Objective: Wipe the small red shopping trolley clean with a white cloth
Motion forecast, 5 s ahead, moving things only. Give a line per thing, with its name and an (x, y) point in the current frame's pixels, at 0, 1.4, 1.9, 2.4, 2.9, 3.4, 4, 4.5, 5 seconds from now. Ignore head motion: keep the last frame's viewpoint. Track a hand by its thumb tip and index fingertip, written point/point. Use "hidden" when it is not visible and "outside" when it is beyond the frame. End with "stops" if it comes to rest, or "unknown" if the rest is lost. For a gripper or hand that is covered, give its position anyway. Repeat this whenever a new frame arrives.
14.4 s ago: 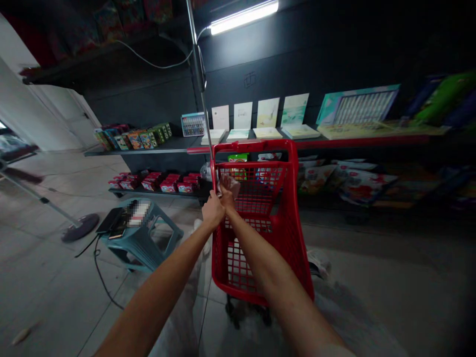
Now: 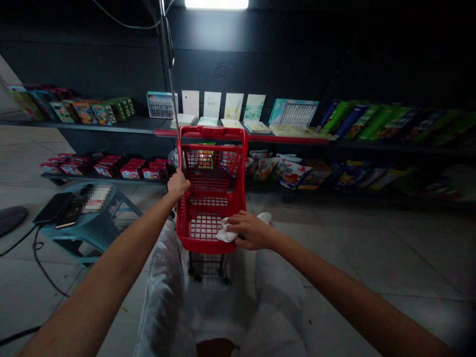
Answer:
small red shopping trolley: (212, 195) (203, 191) (201, 188) (199, 191) (205, 190) (211, 188) (214, 187) (214, 186) (218, 187)
white cloth: (227, 232) (207, 225) (211, 201) (227, 171) (229, 175) (229, 174) (232, 176) (231, 175) (193, 199)
left hand: (185, 181)/(181, 174) (195, 225)/(191, 234) (190, 222)/(183, 231) (170, 221)/(165, 229) (172, 206)/(173, 204) (178, 201)/(173, 201) (178, 199)/(176, 202) (177, 198)/(176, 201) (174, 198)/(174, 200)
right hand: (236, 238)/(228, 236) (213, 229)/(208, 224) (215, 198)/(216, 202) (230, 167)/(232, 169) (231, 170)/(236, 176) (233, 170)/(237, 176) (236, 171)/(240, 178) (234, 171)/(239, 177) (195, 198)/(201, 200)

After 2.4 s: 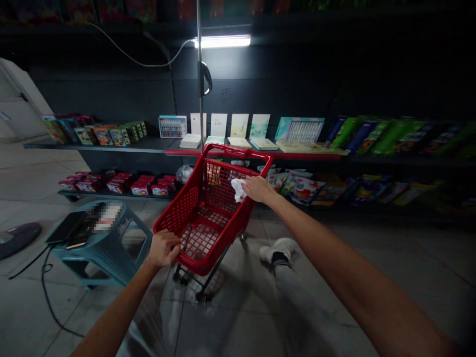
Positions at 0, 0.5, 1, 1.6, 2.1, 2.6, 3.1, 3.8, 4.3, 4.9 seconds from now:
small red shopping trolley: (210, 210) (217, 209) (222, 206) (225, 206) (225, 204) (230, 206) (231, 203) (237, 203) stops
white cloth: (239, 188) (240, 193) (241, 193) (244, 194) (243, 193) (205, 218) (208, 217) (200, 222) (225, 209) (252, 194)
left hand: (181, 242)/(175, 251) (183, 225)/(183, 224) (188, 220)/(184, 220) (189, 218)/(187, 220) (188, 217)/(187, 219) (184, 216)/(184, 218) (185, 215)/(186, 217) (191, 213)/(192, 214) (190, 212)/(194, 210) (223, 218)/(218, 224)
right hand: (241, 185)/(244, 187) (242, 188)/(248, 194) (245, 188)/(249, 194) (248, 190)/(253, 196) (246, 189)/(251, 195) (206, 217)/(212, 219) (211, 218)/(211, 220) (200, 225)/(203, 229) unknown

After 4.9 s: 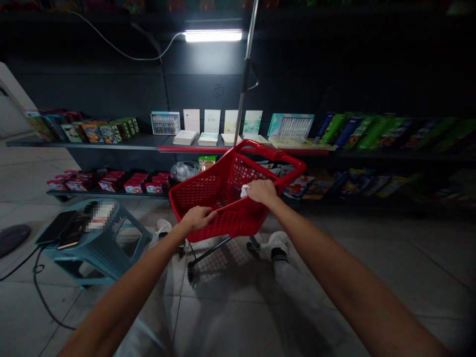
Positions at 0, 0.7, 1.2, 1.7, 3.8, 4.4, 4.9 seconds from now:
small red shopping trolley: (230, 197) (232, 197) (234, 196) (235, 194) stops
white cloth: (245, 190) (243, 190) hidden hidden hidden (241, 207) (259, 205)
left hand: (216, 214)/(212, 220) (214, 209)/(207, 220) (214, 207)/(211, 203) (200, 194)/(204, 200) (221, 204)/(211, 216) (218, 199)/(208, 213) (220, 203)/(209, 216)

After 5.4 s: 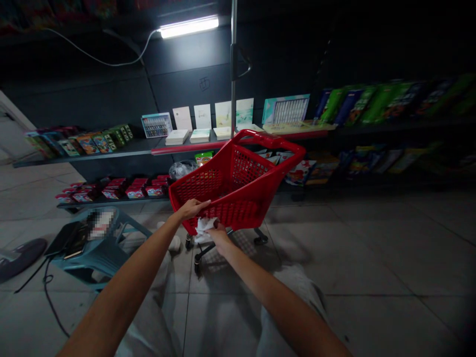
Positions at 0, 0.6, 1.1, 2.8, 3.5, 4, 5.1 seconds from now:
white cloth: (271, 194) (298, 188) (291, 191) (207, 231) (257, 225) (223, 219) (282, 180)
left hand: (211, 201)/(200, 215) (209, 203)/(201, 217) (206, 201)/(193, 215) (223, 196)/(217, 202) (222, 196)/(215, 202) (220, 198)/(211, 204) (211, 205)/(203, 209)

